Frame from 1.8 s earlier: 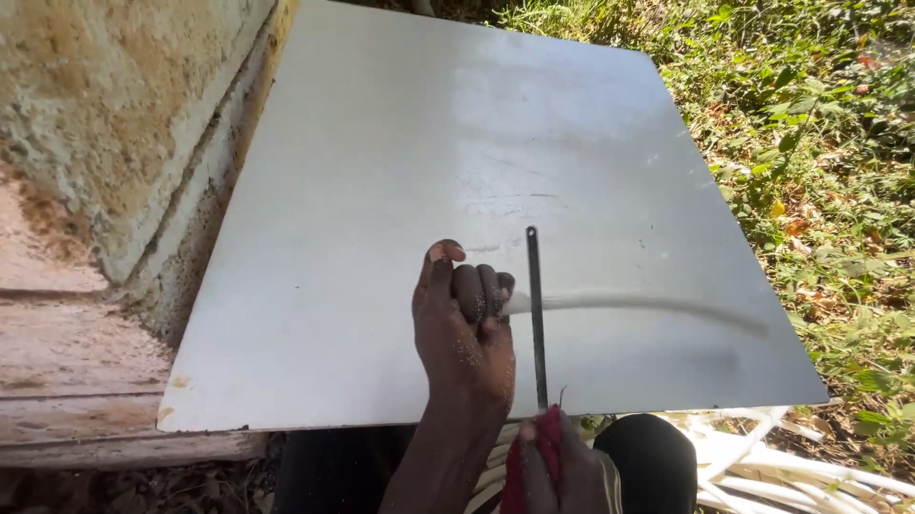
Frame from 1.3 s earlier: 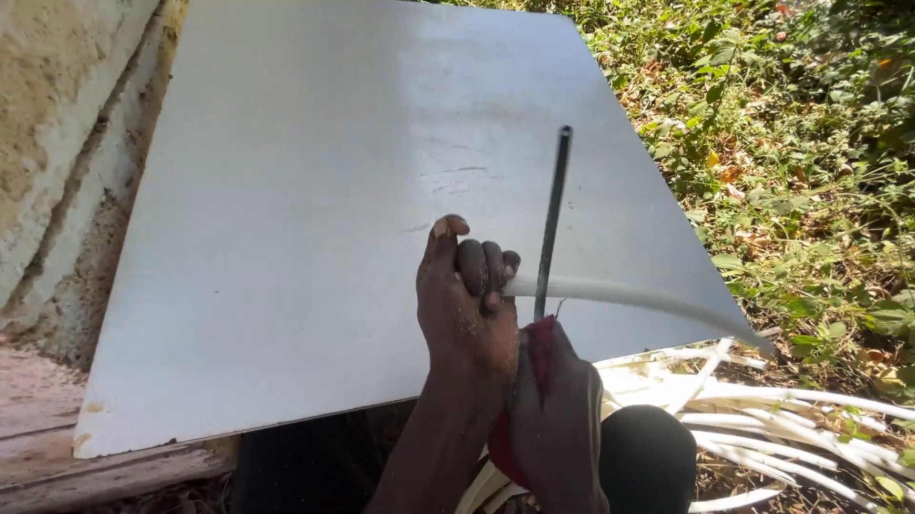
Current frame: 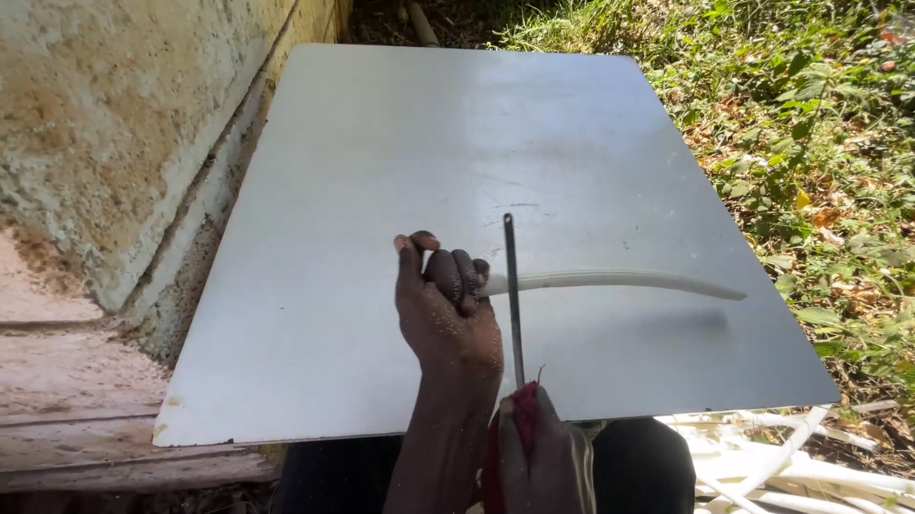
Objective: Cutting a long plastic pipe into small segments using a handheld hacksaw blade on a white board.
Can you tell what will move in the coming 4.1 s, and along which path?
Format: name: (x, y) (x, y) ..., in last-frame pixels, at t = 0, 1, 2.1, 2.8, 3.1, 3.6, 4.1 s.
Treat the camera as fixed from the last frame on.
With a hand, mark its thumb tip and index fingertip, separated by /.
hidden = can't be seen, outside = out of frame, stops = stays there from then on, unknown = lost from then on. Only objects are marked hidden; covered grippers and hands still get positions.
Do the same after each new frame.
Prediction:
hacksaw blade with red cloth grip: (516, 343) (515, 335) (538, 249) (500, 215) (491, 206) (493, 176) (471, 230)
long curved white plastic pipe: (608, 278) (612, 295) (664, 244) (607, 154) (592, 184) (568, 165) (551, 164)
left hand: (401, 239)/(435, 254) (412, 233)/(441, 248) (452, 173)/(461, 177) (435, 168)/(439, 164) (425, 142)/(436, 150) (430, 137)/(442, 145) (387, 145)/(401, 142)
right hand: (510, 405)/(505, 424) (501, 402)/(498, 418) (526, 313)/(533, 329) (501, 243)/(511, 262) (493, 229)/(502, 254) (498, 202)/(501, 222) (472, 260)/(479, 279)

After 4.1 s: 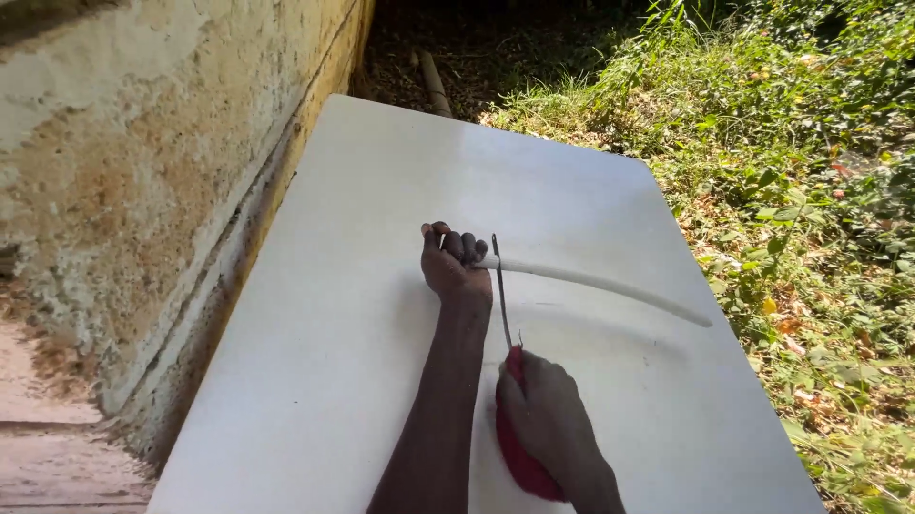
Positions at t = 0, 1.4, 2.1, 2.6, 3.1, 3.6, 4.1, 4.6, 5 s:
hacksaw blade with red cloth grip: (508, 337) (506, 349) (522, 274) (529, 271) (535, 270) (515, 279) (509, 283) (518, 318) (511, 320)
long curved white plastic pipe: (593, 281) (610, 293) (624, 287) (658, 289) (645, 287) (633, 263) (635, 250) (637, 265) (629, 279)
left hand: (428, 230)/(445, 232) (431, 234)/(448, 237) (462, 218)/(475, 212) (518, 244)/(508, 251) (495, 289)/(497, 274) (493, 273)/(487, 257) (491, 263)/(479, 257) (490, 266)/(486, 268) (495, 267)/(487, 266)
right hand: (508, 371)/(509, 389) (508, 378)/(510, 388) (529, 302)/(525, 323) (532, 295)/(530, 306) (537, 296)/(536, 311) (524, 304)/(521, 318) (517, 310)/(515, 322) (525, 349)/(533, 364) (520, 350)/(517, 359)

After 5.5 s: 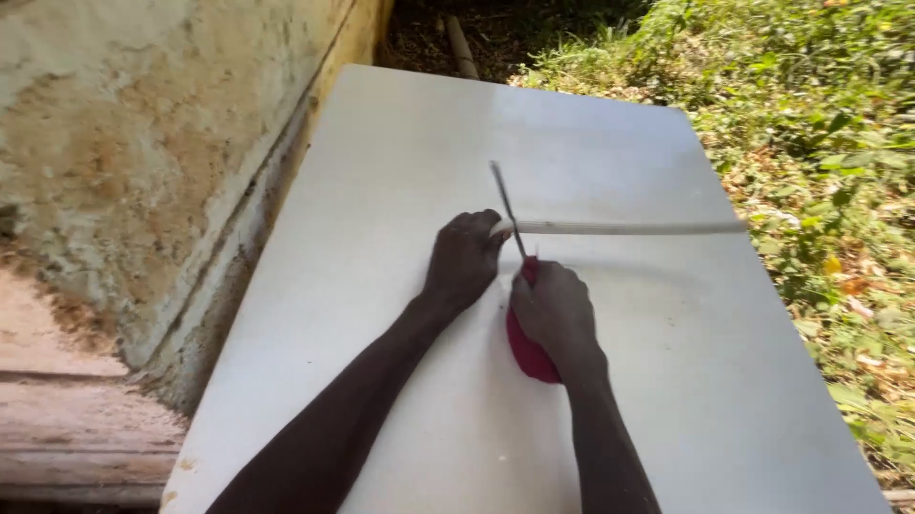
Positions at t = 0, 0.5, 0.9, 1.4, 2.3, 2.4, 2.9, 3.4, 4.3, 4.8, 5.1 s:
hacksaw blade with red cloth grip: (523, 254) (511, 268) (509, 283) (549, 260) (564, 234) (564, 235) (566, 236) (567, 235) (547, 280) stops
long curved white plastic pipe: (618, 228) (604, 260) (603, 268) (618, 279) stops
short white pipe segment: hidden hidden hidden (495, 219) (513, 249) (514, 250) (514, 249) (514, 249) (517, 250) (521, 253) (491, 223)
left hand: (510, 226)/(501, 229) (494, 221)/(488, 228) (485, 216)/(483, 222) (496, 229)/(502, 213) (523, 257)/(524, 241) (522, 255)/(523, 242) (520, 257)/(521, 240) (518, 255)/(520, 239) (515, 256)/(520, 241) (517, 260)/(524, 242) (484, 237)/(495, 217)
right hand: (526, 276)/(529, 296) (516, 290)/(517, 315) (510, 308)/(518, 334) (549, 291)/(565, 277) (569, 266)/(587, 247) (568, 264)/(587, 247) (569, 264)/(589, 246) (573, 262)/(585, 251) (558, 306)/(555, 314) (558, 311)/(554, 327) (561, 307)/(559, 323)

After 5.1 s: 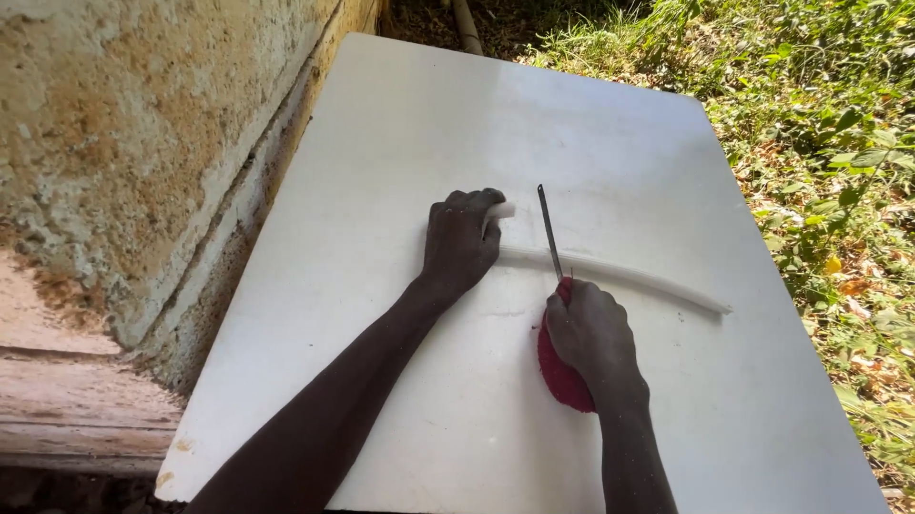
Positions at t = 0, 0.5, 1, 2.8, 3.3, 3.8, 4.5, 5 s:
hacksaw blade with red cloth grip: (559, 276) (556, 277) (554, 278) (557, 289) (548, 288) (551, 289) (544, 268) (541, 266)
left hand: (491, 225)/(504, 205) (536, 283)/(532, 249) (538, 265)/(535, 252) unknown
right hand: (568, 301)/(564, 317) (564, 301)/(558, 314) (563, 305)/(557, 318) (548, 343)/(532, 333) (552, 319)/(552, 322) (561, 319)/(565, 311) (545, 302)/(556, 294) (542, 300)/(551, 297)

